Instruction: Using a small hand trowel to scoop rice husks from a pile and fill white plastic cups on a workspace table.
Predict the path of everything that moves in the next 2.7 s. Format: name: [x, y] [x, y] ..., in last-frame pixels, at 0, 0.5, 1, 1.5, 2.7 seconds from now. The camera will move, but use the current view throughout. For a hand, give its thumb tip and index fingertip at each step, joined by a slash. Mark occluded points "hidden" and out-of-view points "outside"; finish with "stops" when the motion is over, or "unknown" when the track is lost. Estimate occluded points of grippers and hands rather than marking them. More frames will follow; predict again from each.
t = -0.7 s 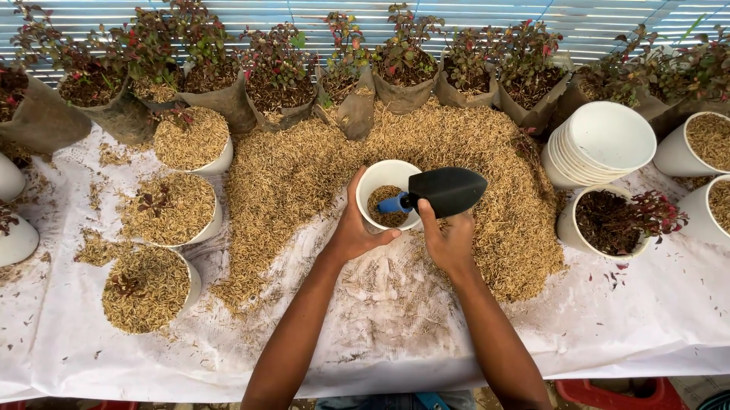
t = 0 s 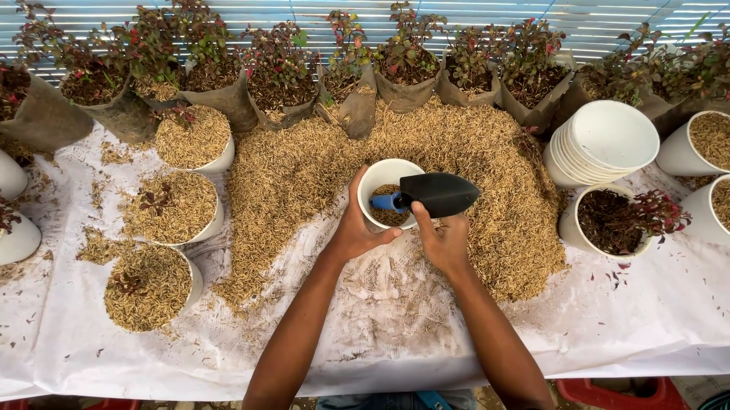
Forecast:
right hand: [416, 207]/[411, 201] [417, 204]/[414, 193] [427, 204]/[428, 197] [426, 202]/[424, 197] [420, 205]/[414, 209]

